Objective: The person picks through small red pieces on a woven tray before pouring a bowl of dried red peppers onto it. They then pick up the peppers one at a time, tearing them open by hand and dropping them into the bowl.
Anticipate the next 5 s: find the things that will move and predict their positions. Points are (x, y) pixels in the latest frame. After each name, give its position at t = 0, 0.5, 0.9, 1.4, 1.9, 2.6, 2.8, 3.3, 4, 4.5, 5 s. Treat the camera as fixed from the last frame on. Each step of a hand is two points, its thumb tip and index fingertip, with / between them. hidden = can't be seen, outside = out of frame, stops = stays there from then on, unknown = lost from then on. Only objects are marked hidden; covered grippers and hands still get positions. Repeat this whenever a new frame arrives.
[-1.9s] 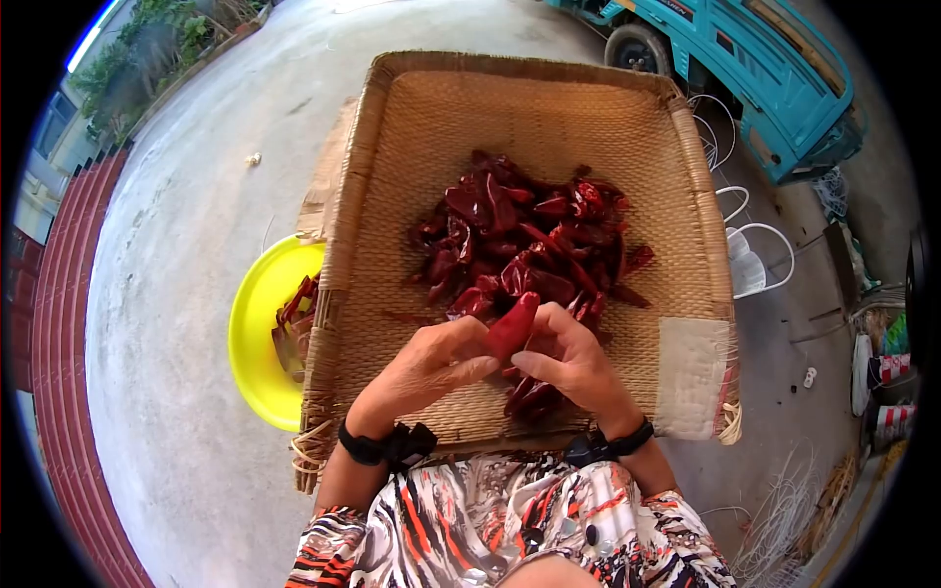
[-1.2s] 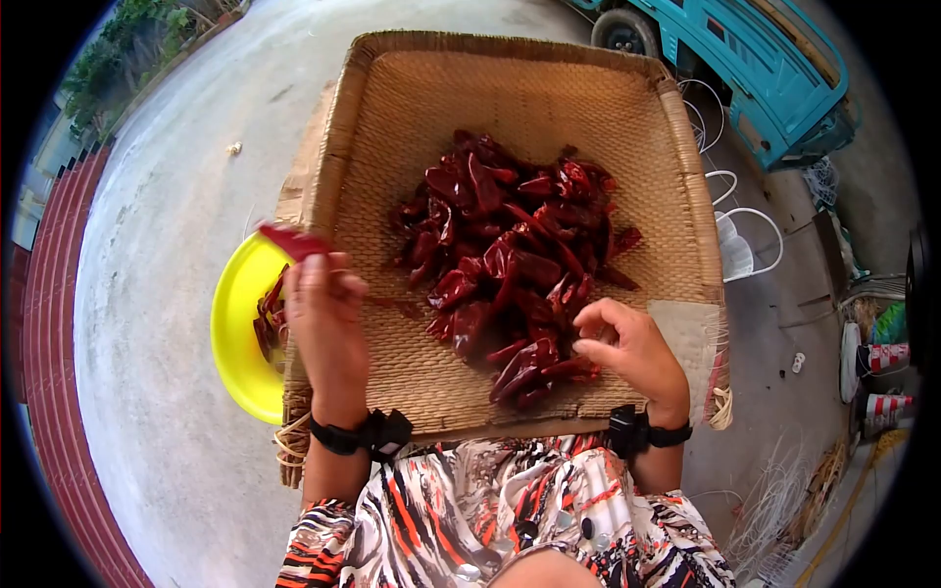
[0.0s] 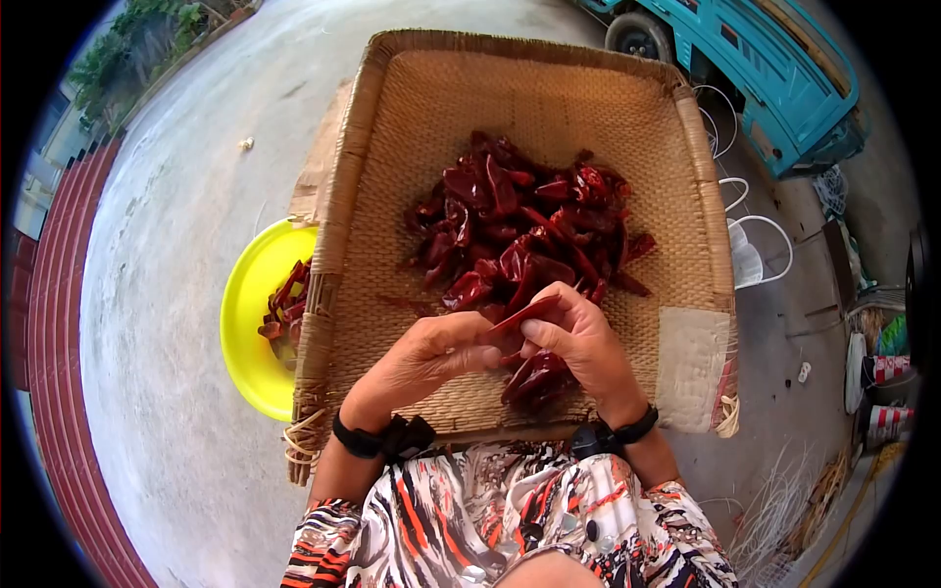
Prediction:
dried red pepper: (522, 320) (270, 253) hidden hidden hidden hidden hidden hidden hidden hidden hidden
dried red pepper: hidden hidden (547, 341) (516, 326) (307, 224) hidden hidden hidden hidden hidden hidden
dried red pepper: hidden hidden hidden hidden hidden (515, 316) (507, 314) (444, 259) hidden hidden hidden
dried red pepper: hidden hidden hidden hidden hidden hidden hidden hidden (478, 304) (500, 307) (393, 232)
left hand: (495, 354)/(499, 345) (275, 274)/(294, 252) (394, 271)/(406, 253) (495, 349)/(497, 337) (305, 266)/(323, 255) (498, 362)/(499, 318) (495, 347)/(495, 319) (427, 287)/(431, 271) (416, 282)/(421, 262) (479, 325)/(482, 314) (374, 265)/(379, 253)
right hand: (527, 323)/(529, 313) (532, 391)/(516, 374) (545, 347)/(545, 330) (551, 306)/(554, 301) (534, 354)/(530, 330) (532, 318)/(522, 313) (525, 317)/(512, 316) (526, 311)/(524, 306) (492, 333)/(483, 308) (529, 303)/(516, 286) (579, 287)/(580, 268)

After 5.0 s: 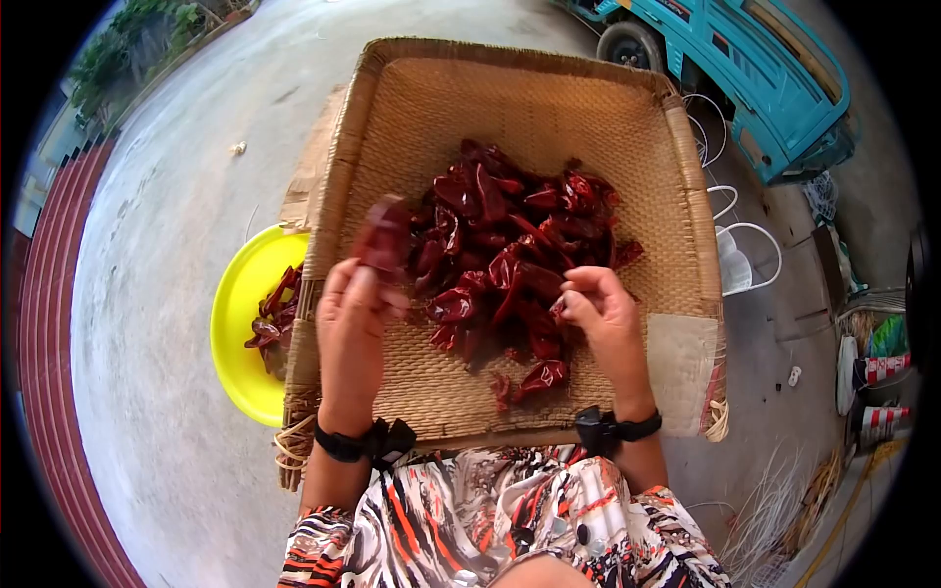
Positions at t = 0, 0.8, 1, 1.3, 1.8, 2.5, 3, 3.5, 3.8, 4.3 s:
dried red pepper: hidden (581, 309) (517, 328) (497, 334) (258, 261) hidden hidden hidden hidden hidden
dried red pepper: (543, 378) (543, 378) (543, 378) (543, 378) (538, 379) (535, 349) (565, 348) (262, 275) hidden hidden
left hand: (365, 272)/(370, 260) (448, 326)/(454, 294) (485, 368)/(487, 326) (474, 354)/(477, 346) (266, 282)/(289, 271) (503, 382)/(501, 335) (513, 356)/(521, 350) (247, 280)/(267, 266) (363, 246)/(376, 226) (549, 309)/(546, 303)
right hand: (567, 295)/(568, 276) (583, 309)/(589, 293) (525, 328)/(528, 311) (503, 335)/(507, 322) (555, 383)/(547, 354) (539, 329)/(548, 302) (557, 326)/(549, 320) (553, 325)/(570, 303) (545, 335)/(555, 319) (564, 315)/(570, 299)

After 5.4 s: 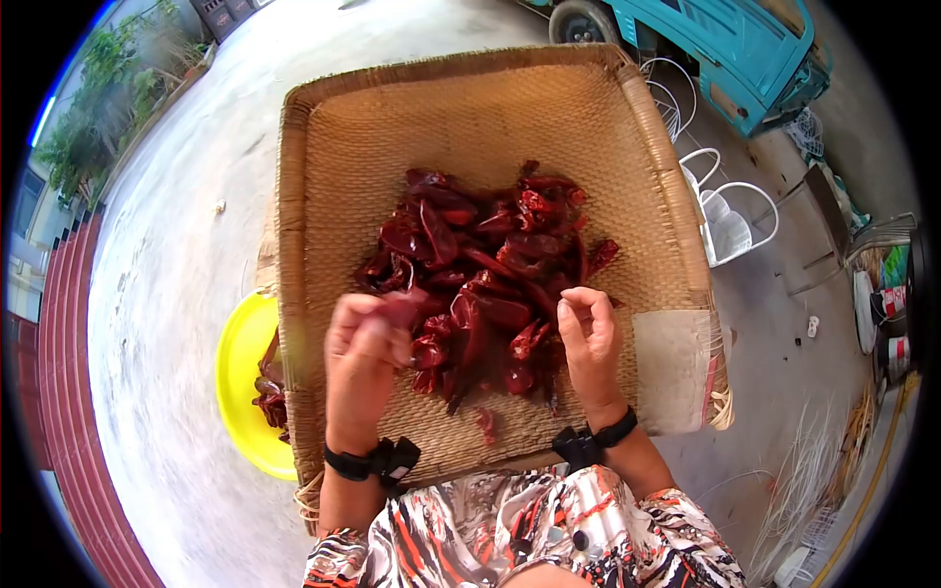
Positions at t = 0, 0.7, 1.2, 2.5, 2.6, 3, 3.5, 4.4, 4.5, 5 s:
dried red pepper: hidden (527, 289) (479, 355) (479, 361) (478, 362) (471, 349) (383, 307) hidden hidden hidden
dried red pepper: hidden hidden hidden hidden hidden hidden hidden (448, 366) (445, 354) (232, 354)
left hand: (374, 313)/(379, 306) (411, 333)/(417, 310) (451, 354)/(457, 352) (464, 375)/(470, 342) (458, 368)/(467, 353) (444, 348)/(453, 340) (335, 315)/(348, 289) (443, 372)/(446, 370) (415, 347)/(423, 350) (237, 350)/(251, 330)
right hand: (559, 309)/(563, 298) (554, 311)/(555, 304) (515, 357)/(513, 346) (485, 371)/(482, 347) (480, 375)/(479, 350) (494, 359)/(498, 334) (524, 338)/(525, 323) (464, 365)/(465, 354) (490, 341)/(489, 333) (505, 367)/(507, 334)

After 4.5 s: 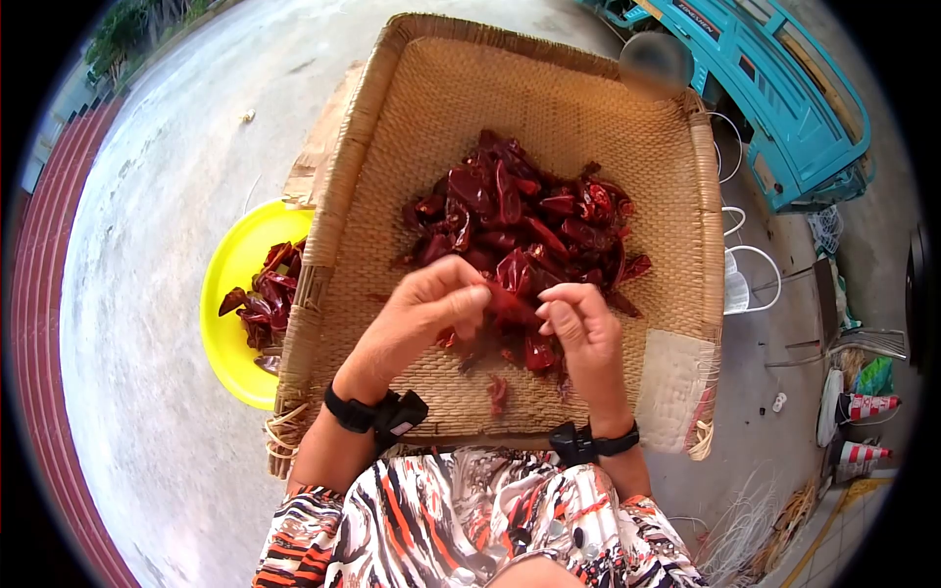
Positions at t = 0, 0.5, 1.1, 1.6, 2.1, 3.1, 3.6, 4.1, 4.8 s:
dried red pepper: (507, 306) (249, 250) hidden hidden hidden hidden hidden hidden hidden
dried red pepper: (538, 351) (534, 345) (524, 315) (504, 330) (505, 315) (523, 304) (509, 293) hidden hidden
dried red pepper: hidden hidden hidden hidden hidden hidden hidden (539, 285) (514, 309)
left hand: (481, 290)/(483, 297) (256, 249)/(280, 230) (496, 335)/(500, 316) (479, 300)/(491, 298) (478, 302)/(483, 307) (480, 316)/(482, 291) (460, 290)/(463, 289) (303, 240)/(313, 229) (485, 325)/(484, 319)
right hand: (550, 306)/(547, 299) (536, 341)/(545, 310) (540, 322)/(543, 308) (518, 334)/(523, 326) (519, 329)/(519, 321) (535, 307)/(541, 292) (535, 319)/(543, 299) (545, 313)/(557, 286) (506, 321)/(504, 311)

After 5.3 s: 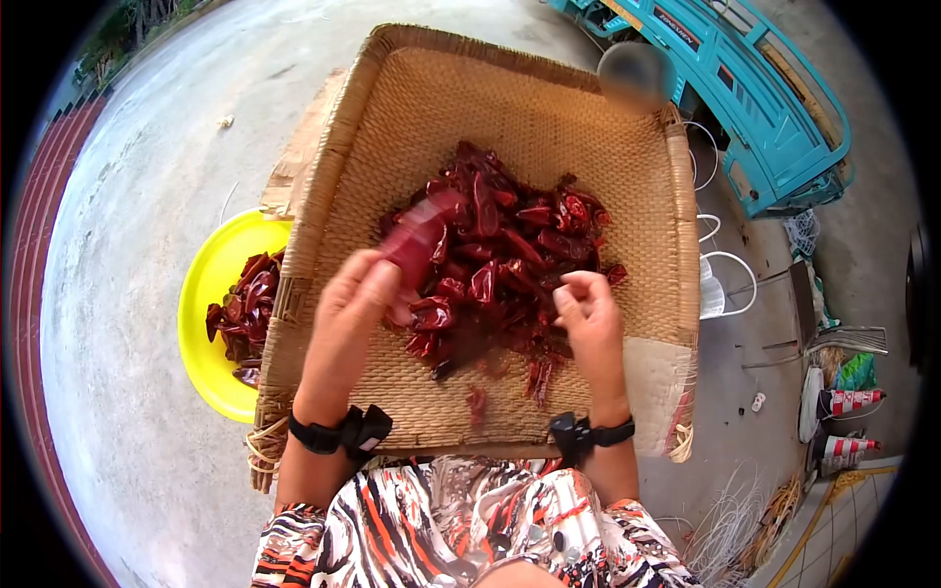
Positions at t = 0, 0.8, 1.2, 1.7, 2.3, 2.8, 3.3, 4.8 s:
dried red pepper: hidden (496, 300) (461, 344) (232, 245) hidden hidden hidden hidden
dried red pepper: hidden (608, 276) (608, 276) (602, 281) (510, 316) (506, 320) hidden hidden
dried red pepper: hidden (597, 313) (597, 313) (597, 313) (597, 313) (597, 313) (598, 315) (334, 236)
left hand: (387, 266)/(405, 268) (445, 315)/(451, 293) (449, 328)/(459, 334) (228, 270)/(266, 234) (454, 331)/(456, 304) (440, 322)/(437, 315) (259, 255)/(277, 234) (316, 252)/(326, 249)
right hand: (556, 291)/(563, 279) (518, 331)/(515, 309) (483, 360)/(476, 338) (617, 288)/(613, 269) (506, 325)/(505, 304) (491, 338)/(491, 318) (611, 319)/(620, 304) (555, 285)/(564, 268)

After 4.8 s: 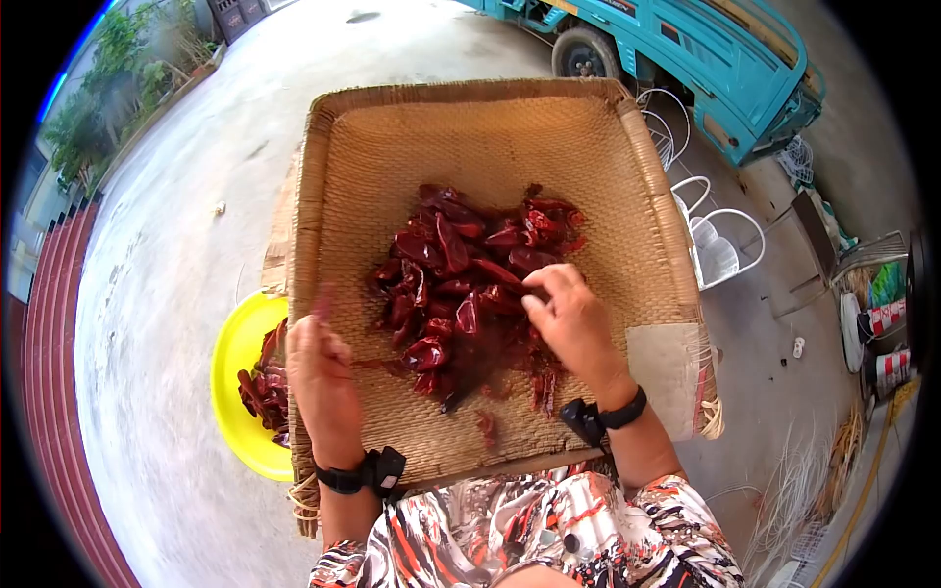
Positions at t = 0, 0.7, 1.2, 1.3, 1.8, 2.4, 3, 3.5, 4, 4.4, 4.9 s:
dried red pepper: hidden (524, 287) (471, 339) (472, 341) (494, 315) (442, 360) (441, 356) hidden hidden hidden hidden
dried red pepper: hidden hidden hidden hidden hidden hidden hidden hidden (515, 298) (445, 325) (451, 351)
left hand: (306, 325)/(315, 320) (405, 344)/(408, 330) (432, 366)/(436, 350) (436, 367)/(439, 355) (371, 333)/(379, 323) (417, 359)/(422, 344) (418, 358)/(422, 342) (273, 337)/(285, 323) (384, 335)/(390, 328) (411, 337)/(415, 322) (419, 351)/(425, 342)
right hand: (529, 301)/(533, 283) (526, 309)/(533, 275) (461, 360)/(458, 342) (457, 364)/(454, 347) (485, 327)/(478, 320) (450, 376)/(439, 353) (448, 376)/(437, 355) (503, 304)/(505, 278) (505, 302)/(508, 284) (482, 328)/(482, 319) (487, 339)/(475, 339)

